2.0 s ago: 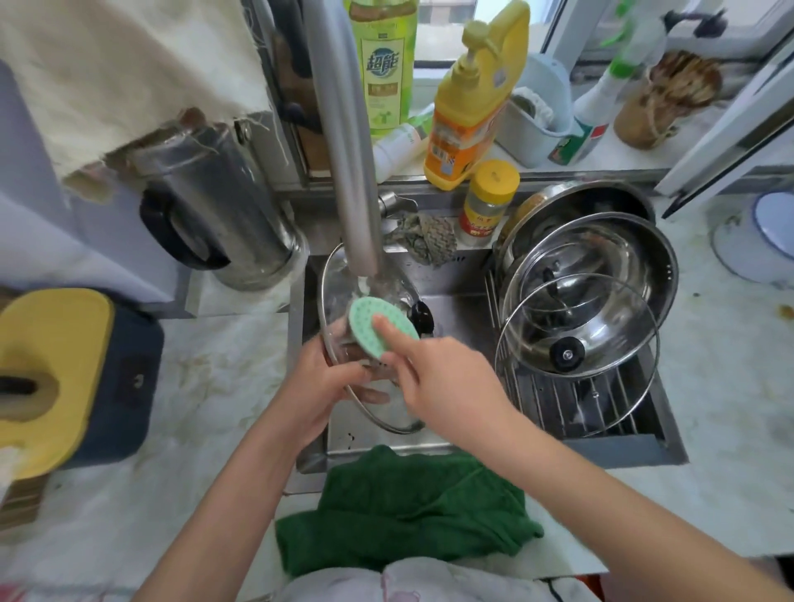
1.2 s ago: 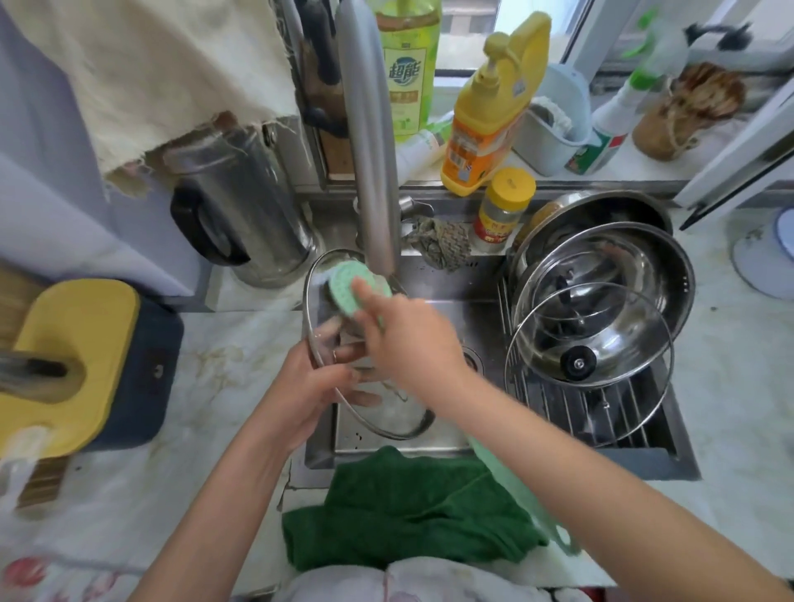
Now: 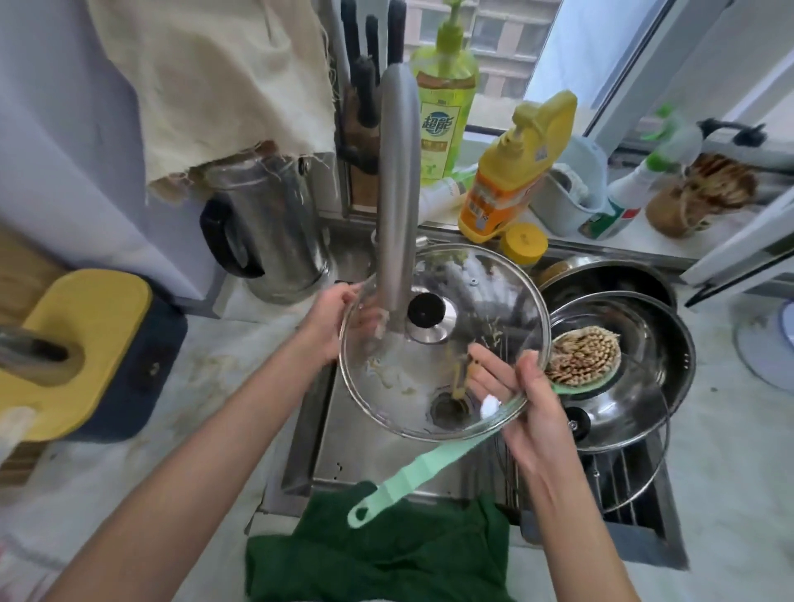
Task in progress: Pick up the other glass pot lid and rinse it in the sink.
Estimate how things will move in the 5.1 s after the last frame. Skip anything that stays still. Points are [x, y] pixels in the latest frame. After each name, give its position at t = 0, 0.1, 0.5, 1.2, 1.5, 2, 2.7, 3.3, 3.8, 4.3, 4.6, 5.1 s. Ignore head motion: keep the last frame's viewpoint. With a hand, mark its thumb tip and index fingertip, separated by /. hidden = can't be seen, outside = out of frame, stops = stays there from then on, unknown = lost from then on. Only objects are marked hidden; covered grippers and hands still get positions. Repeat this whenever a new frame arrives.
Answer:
glass pot lid with black knob: [444, 341] [448, 344] [469, 366] [451, 398] [441, 393] [435, 384] [428, 395] [426, 389] [434, 366] [404, 357] [390, 360] [384, 386]
mint green long-handled dish brush: [490, 425] [493, 424] [520, 438] [531, 463] [520, 460] [513, 447] [506, 453] [498, 448] [480, 433] [446, 402] [439, 406] [426, 421]
left hand: [366, 303]/[384, 295] [389, 287]/[390, 279] [410, 332]/[409, 322] [381, 353]/[384, 345] [369, 351]/[376, 339] [399, 323]/[378, 343] [376, 349]/[364, 356] [361, 315]/[355, 328] [398, 356]/[395, 322] [418, 413]/[400, 363] [418, 378]/[411, 331] [393, 329]/[384, 305]
right hand: [526, 354]/[503, 367] [529, 352]/[510, 364] [551, 357]/[521, 367] [535, 378]/[526, 389] [524, 365]/[519, 384] [519, 366]/[511, 379] [516, 384]/[501, 384] [492, 382]/[501, 383] [484, 359]/[486, 369] [429, 342]/[426, 352] [430, 330]/[415, 346] [408, 360]/[402, 379]

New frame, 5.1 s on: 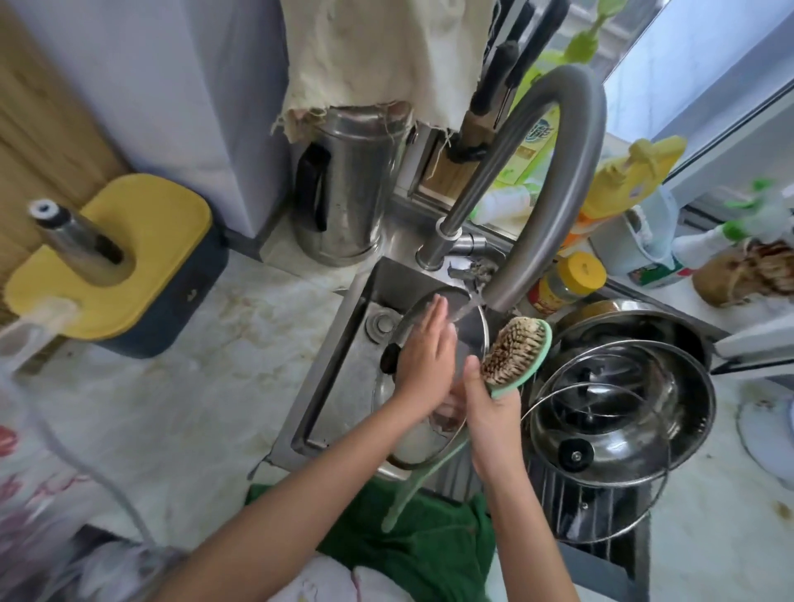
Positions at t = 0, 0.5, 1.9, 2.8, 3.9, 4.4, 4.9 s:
glass pot lid with black knob: [431, 376] [443, 382] [431, 372] [434, 378] [440, 377] [447, 384] [445, 387]
mint green long-handled dish brush: [471, 422] [496, 422] [480, 315] [486, 348] [528, 385] [505, 351] [504, 347]
left hand: [451, 323]/[442, 296] [470, 302]/[460, 267] [426, 346]/[427, 311] [409, 353]/[431, 326] [429, 354]/[450, 323] [432, 362]/[453, 329] [430, 364]/[450, 331]
right hand: [466, 358]/[456, 375] [490, 353]/[482, 365] [455, 311]/[445, 278] [436, 337]/[420, 307] [470, 336]/[467, 308] [477, 337]/[478, 309] [478, 333]/[480, 308]

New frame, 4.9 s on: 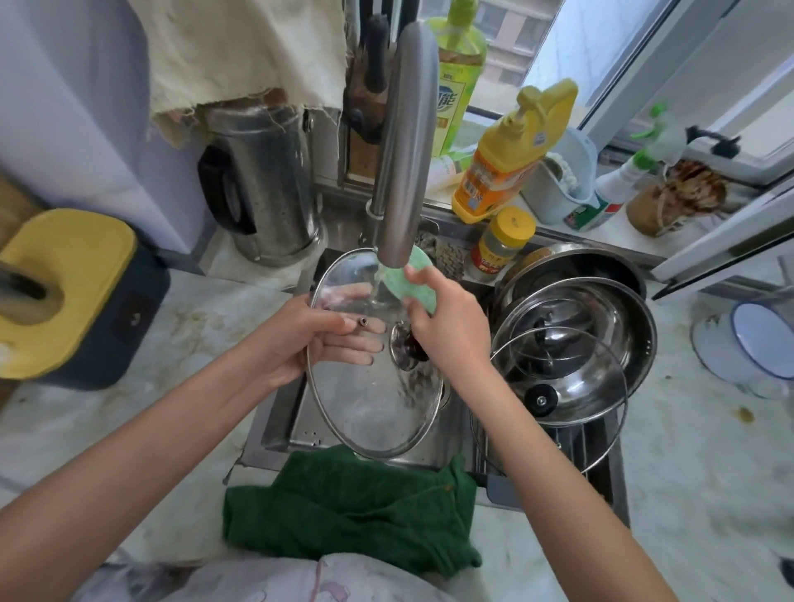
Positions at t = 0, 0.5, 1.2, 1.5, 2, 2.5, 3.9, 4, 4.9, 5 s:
glass pot lid with black knob: [376, 353] [366, 342] [349, 344] [302, 327] [294, 330] [309, 348] [373, 344] [401, 342] [403, 326] [384, 336]
mint green long-handled dish brush: [431, 305] [410, 311] [435, 290] [434, 385] [454, 353] [421, 327] [432, 411] [464, 406] [463, 356] [429, 377]
left hand: [355, 333]/[375, 300] [354, 329]/[371, 299] [329, 329]/[339, 292] [278, 309]/[295, 273] [266, 322]/[296, 277] [272, 326]/[300, 291] [319, 297]/[340, 298] [337, 282]/[347, 295] [429, 368]/[439, 321] [421, 309]/[425, 280]
right hand: [403, 297]/[402, 273] [379, 302]/[379, 289] [409, 285]/[409, 270] [403, 373]/[402, 353] [400, 323]/[390, 304] [402, 314]/[395, 289] [470, 344]/[435, 344] [492, 334]/[463, 345] [461, 298]/[441, 307] [432, 302]/[417, 312]

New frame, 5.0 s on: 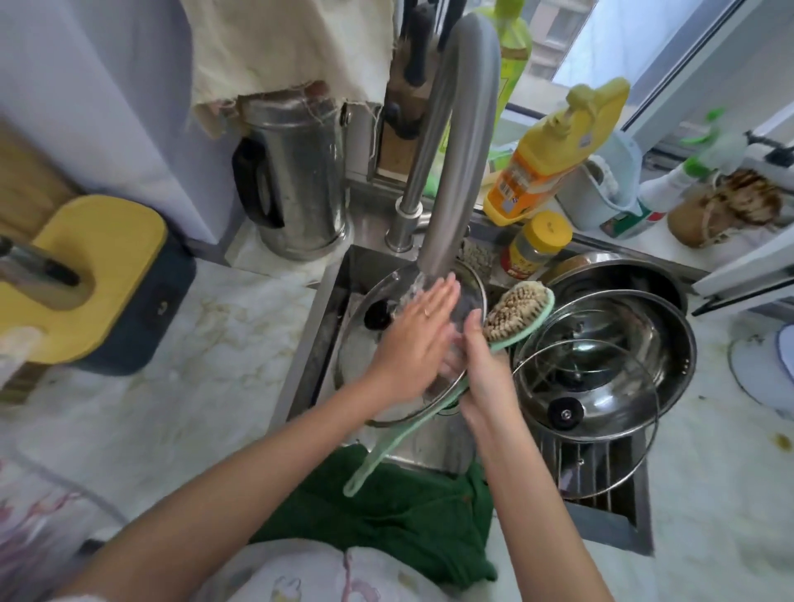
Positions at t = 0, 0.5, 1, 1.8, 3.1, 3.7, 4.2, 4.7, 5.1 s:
glass pot lid with black knob: [412, 341] [387, 360] [389, 347] [366, 338] [385, 330] [399, 333] [415, 326] [404, 345] [398, 363]
mint green long-handled dish brush: [457, 387] [434, 378] [437, 379] [430, 348] [446, 351] [459, 361] [473, 361] [468, 357] [445, 387]
left hand: [452, 317]/[456, 286] [400, 278]/[396, 260] [411, 352]/[414, 343] [381, 343]/[400, 323] [390, 340]/[411, 326] [379, 367]/[398, 349] [378, 391]/[388, 351] [434, 407]/[424, 350] [421, 298]/[407, 278]
right hand: [465, 310]/[447, 318] [423, 317]/[412, 333] [448, 310]/[428, 326] [420, 299]/[408, 312] [452, 291]/[433, 304] [481, 293]/[457, 310] [497, 294]/[473, 304] [455, 305]/[444, 319] [439, 319]/[426, 337]

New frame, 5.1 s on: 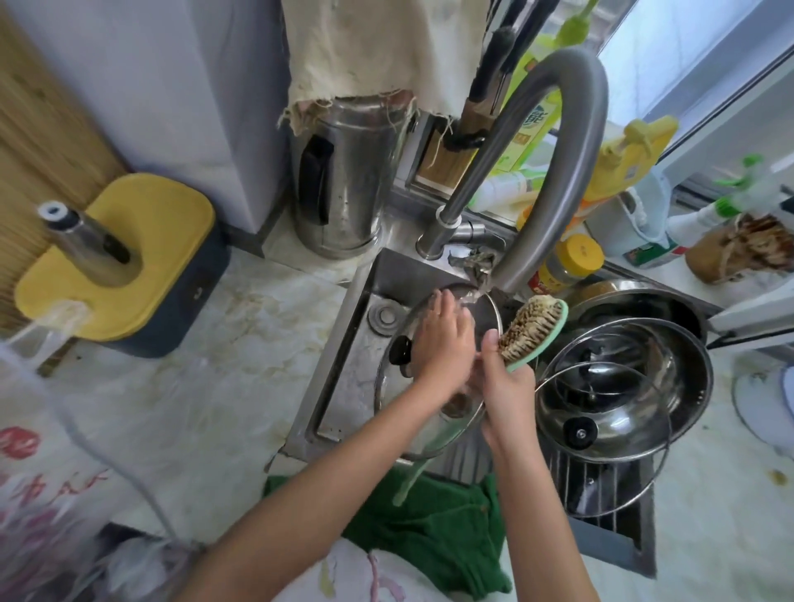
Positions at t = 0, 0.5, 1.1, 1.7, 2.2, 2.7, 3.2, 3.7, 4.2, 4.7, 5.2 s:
glass pot lid with black knob: [437, 370] [440, 368] [428, 350] [444, 358] [441, 362] [438, 365] [444, 368] [403, 340] [413, 366] [420, 360] [429, 360]
mint green long-handled dish brush: [486, 397] [500, 388] [486, 387] [520, 384] [519, 386] [513, 388] [522, 389] [554, 337] [487, 308] [513, 327] [483, 307]
left hand: [463, 307]/[447, 286] [471, 334]/[455, 300] [433, 333]/[425, 303] [459, 308]/[436, 256] [451, 304]/[435, 260] [446, 307]/[426, 261] [403, 323]/[391, 313] [368, 319]/[341, 297] [399, 347]/[400, 303] [407, 339]/[410, 295] [404, 338]/[418, 293]
right hand: [486, 330]/[470, 347] [489, 345]/[473, 355] [486, 323]/[466, 335] [522, 316]/[500, 335] [527, 319]/[499, 335] [522, 325]/[487, 335] [541, 309]/[517, 328] [511, 281]/[526, 264] [462, 295]/[454, 295] [464, 299]/[456, 288] [457, 315]/[442, 295]

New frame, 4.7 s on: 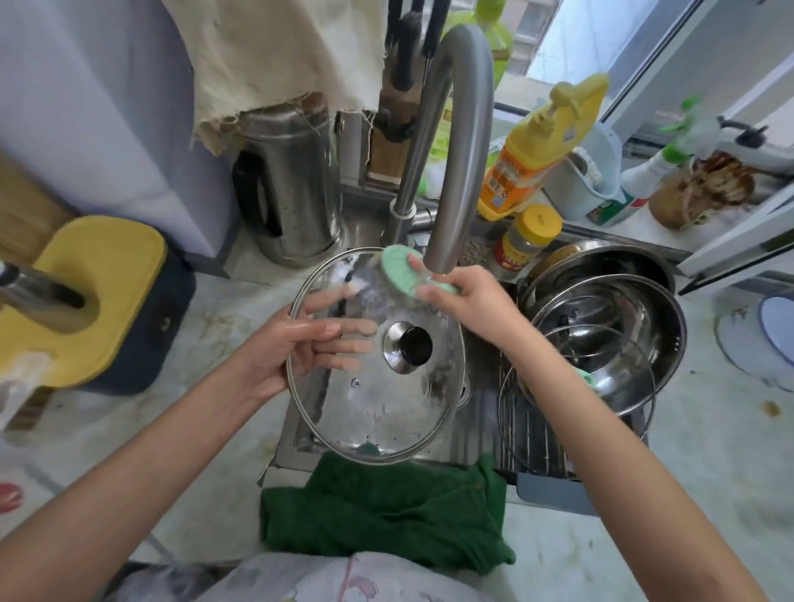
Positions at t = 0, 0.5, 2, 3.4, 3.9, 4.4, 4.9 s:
glass pot lid with black knob: [376, 355] [381, 354] [380, 347] [434, 330] [456, 343] [463, 310] [448, 314]
mint green long-handled dish brush: [471, 308] [437, 293] [496, 297] [507, 406] [518, 403] [513, 368] [483, 387]
left hand: [352, 338]/[363, 293] [345, 337]/[366, 290] [340, 329]/[362, 280] [368, 259]/[376, 273] [423, 294]/[426, 275] [457, 356]/[416, 311] [362, 293]/[367, 272]
right hand: [419, 288]/[411, 278] [413, 305]/[395, 288] [431, 277]/[415, 253] [536, 320]/[516, 336] [540, 331]/[515, 339] [533, 310]/[505, 305] [522, 318]/[489, 314]

